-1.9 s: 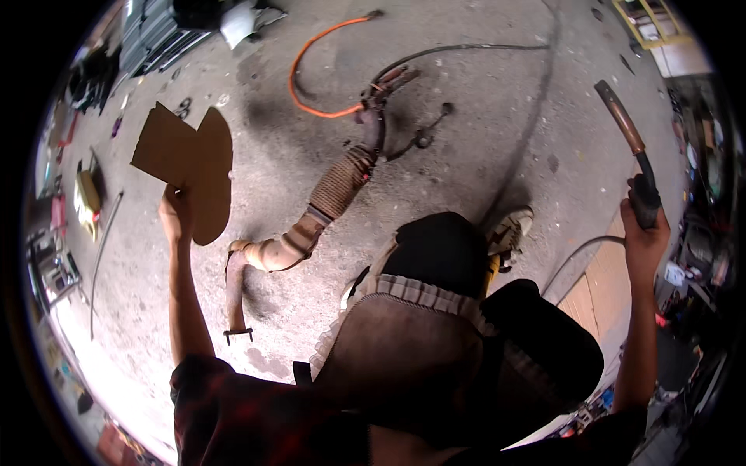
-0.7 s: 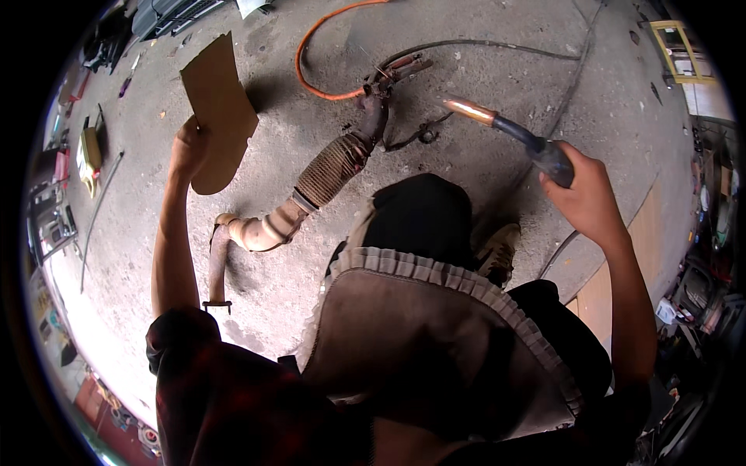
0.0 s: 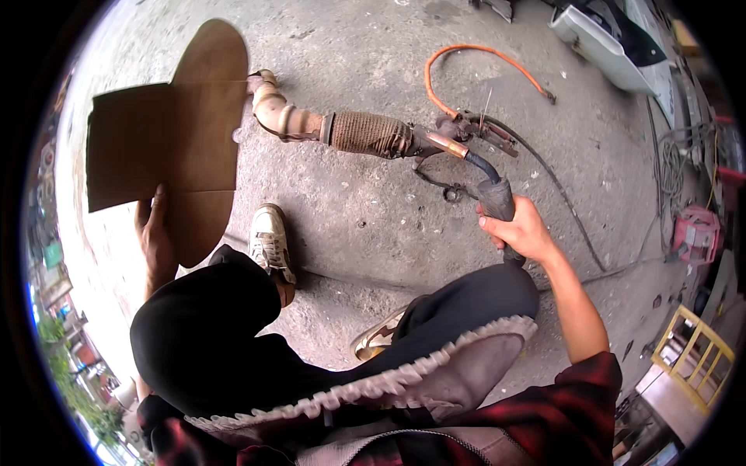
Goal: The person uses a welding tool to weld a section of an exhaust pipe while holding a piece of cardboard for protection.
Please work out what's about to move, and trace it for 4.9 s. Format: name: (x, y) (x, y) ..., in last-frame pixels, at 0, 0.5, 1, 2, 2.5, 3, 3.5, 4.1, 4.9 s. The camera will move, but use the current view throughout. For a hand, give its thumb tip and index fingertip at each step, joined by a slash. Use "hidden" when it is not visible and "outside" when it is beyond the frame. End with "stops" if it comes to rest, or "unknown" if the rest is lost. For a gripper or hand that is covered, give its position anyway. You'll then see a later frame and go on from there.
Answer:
brown cardboard piece: (186, 140) (182, 191) (280, 132) (289, 162) (330, 171) (292, 161) (296, 163) (330, 175) (298, 166)
welding torch with copper nozzle: (490, 181) (485, 202) (469, 201) (459, 188) stops
left hand: (154, 187)/(159, 172) (175, 242)/(177, 224) (232, 122)/(244, 106) (260, 167)/(267, 175) (295, 187)/(303, 189) (262, 168)/(274, 172) (265, 173)/(277, 174) (294, 189)/(302, 195) (267, 176)/(278, 182)
right hand: (483, 223)/(485, 217) (475, 238)/(481, 228) (457, 238)/(470, 230) (452, 228)/(464, 228) stops

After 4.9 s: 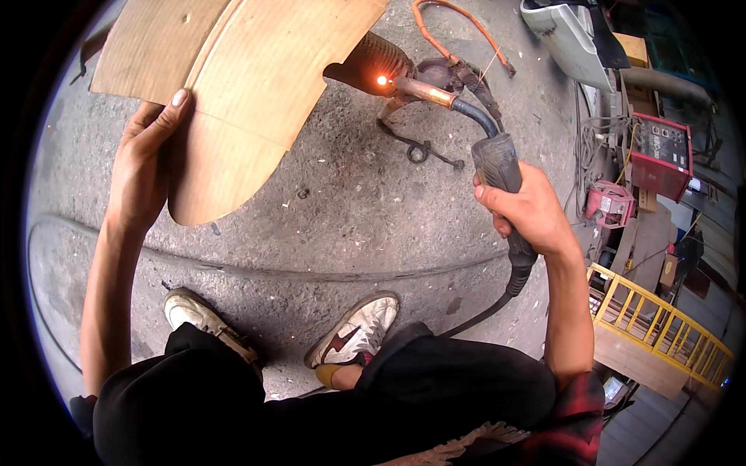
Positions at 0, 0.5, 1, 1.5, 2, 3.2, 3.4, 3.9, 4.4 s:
brown cardboard piece: (233, 79) (246, 89) (279, 96) (306, 98) (219, 77) (206, 46) (114, 49) (114, 43) (195, 214)
welding torch with copper nozzle: (492, 139) (487, 136) (486, 135) (486, 137) (491, 141) (499, 147) (501, 173) (449, 177) (445, 182)
left hand: (179, 92)/(190, 109) (190, 104)/(204, 115) (218, 115)/(221, 134) (245, 114)/(250, 126) (172, 88)/(187, 93) (151, 97)/(164, 99) (79, 122)/(87, 127) (76, 147)/(89, 133) (151, 219)/(151, 212)
right hand: (480, 192)/(487, 191) (476, 191)/(484, 189) (476, 189)/(487, 191) (475, 192)/(483, 188) (480, 197)/(484, 191) (487, 196)/(491, 196) (486, 214)/(488, 210) (452, 210)/(455, 199) (444, 215)/(446, 206)

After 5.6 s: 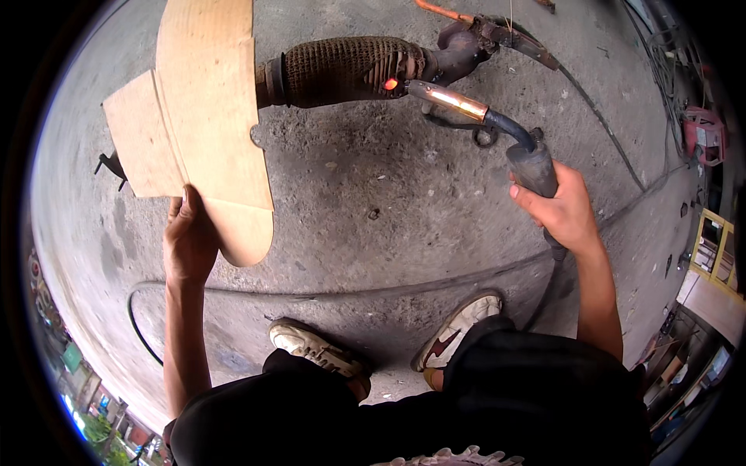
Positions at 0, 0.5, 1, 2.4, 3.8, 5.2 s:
brown cardboard piece: (198, 128) (210, 69) outside outside (144, 24) outside
welding torch with copper nozzle: (526, 144) (545, 144) (557, 133) (549, 91) (550, 55) (527, 44)
rusty exhaust pipe with braided section: (317, 72) (317, 72) (329, 9) outside outside outside
left hand: (182, 197)/(197, 176) (184, 115)/(201, 102) (191, 13)/(205, 10) outside (115, 76)/(137, 63) (146, 6)/(170, 0)
right hand: (517, 192)/(521, 185) (530, 187)/(533, 180) (547, 177)/(547, 168) (538, 133)/(541, 140) (549, 90)/(553, 105) (517, 68)/(527, 84)

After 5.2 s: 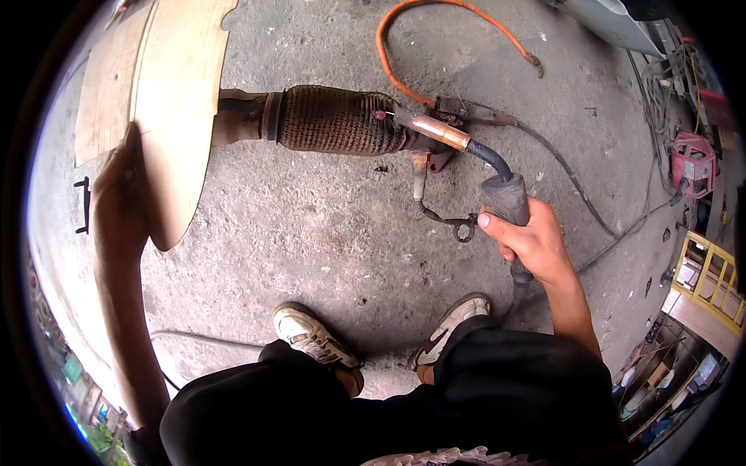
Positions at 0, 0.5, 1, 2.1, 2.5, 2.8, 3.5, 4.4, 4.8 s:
brown cardboard piece: (157, 99) (210, 97) (294, 115) (232, 120) (254, 123) (303, 130) (265, 123) (306, 131) (263, 124)
left hand: (121, 141)/(144, 121) (166, 129)/(188, 122) (233, 155)/(247, 147) (196, 154)/(212, 167) (209, 157)/(228, 169) (251, 172)/(265, 165) (225, 167)/(241, 163) (257, 178)/(269, 172) (226, 169)/(239, 162)

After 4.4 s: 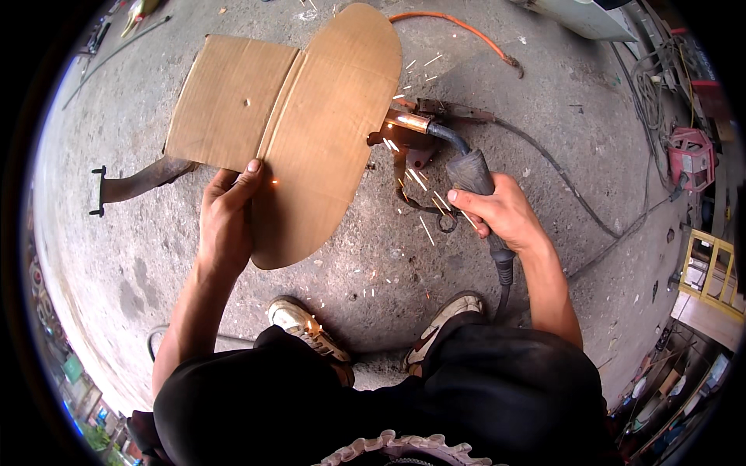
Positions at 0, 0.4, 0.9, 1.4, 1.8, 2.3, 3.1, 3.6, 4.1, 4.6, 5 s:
brown cardboard piece: (296, 126) (261, 121) (287, 128) (272, 124) (243, 118) (286, 130) (259, 126) (273, 128) (290, 132) (252, 121) (275, 125)
left hand: (253, 162)/(265, 161) (229, 155)/(241, 152) (247, 163)/(260, 160) (226, 159)/(239, 162) (200, 153)/(214, 161) (245, 161)/(257, 168) (228, 159)/(241, 161) (236, 163)/(247, 170) (248, 166)/(259, 175) (217, 156)/(230, 162) (238, 161)/(250, 167)

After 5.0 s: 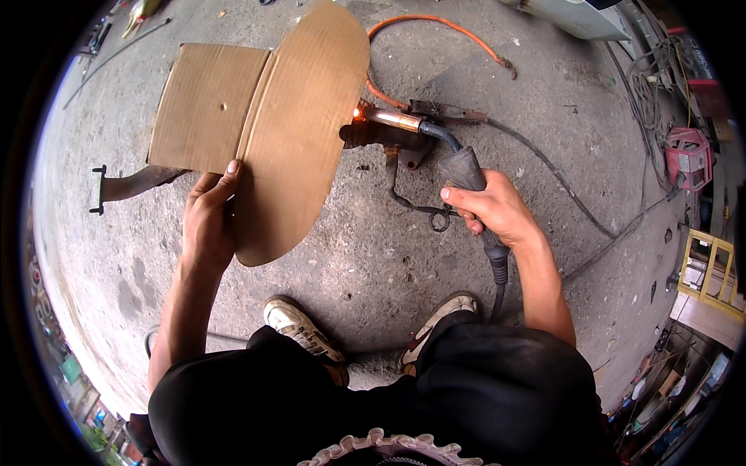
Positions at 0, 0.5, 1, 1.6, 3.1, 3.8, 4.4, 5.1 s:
brown cardboard piece: (268, 126) (289, 134) (251, 123) (287, 133) (261, 125) (288, 133) (241, 124) (286, 133)
left hand: (233, 161)/(244, 166) (249, 169)/(259, 170) (218, 159)/(230, 162) (247, 167)/(258, 173) (231, 161)/(242, 164) (252, 169)/(262, 174) (213, 156)/(227, 155) (251, 166)/(259, 174)

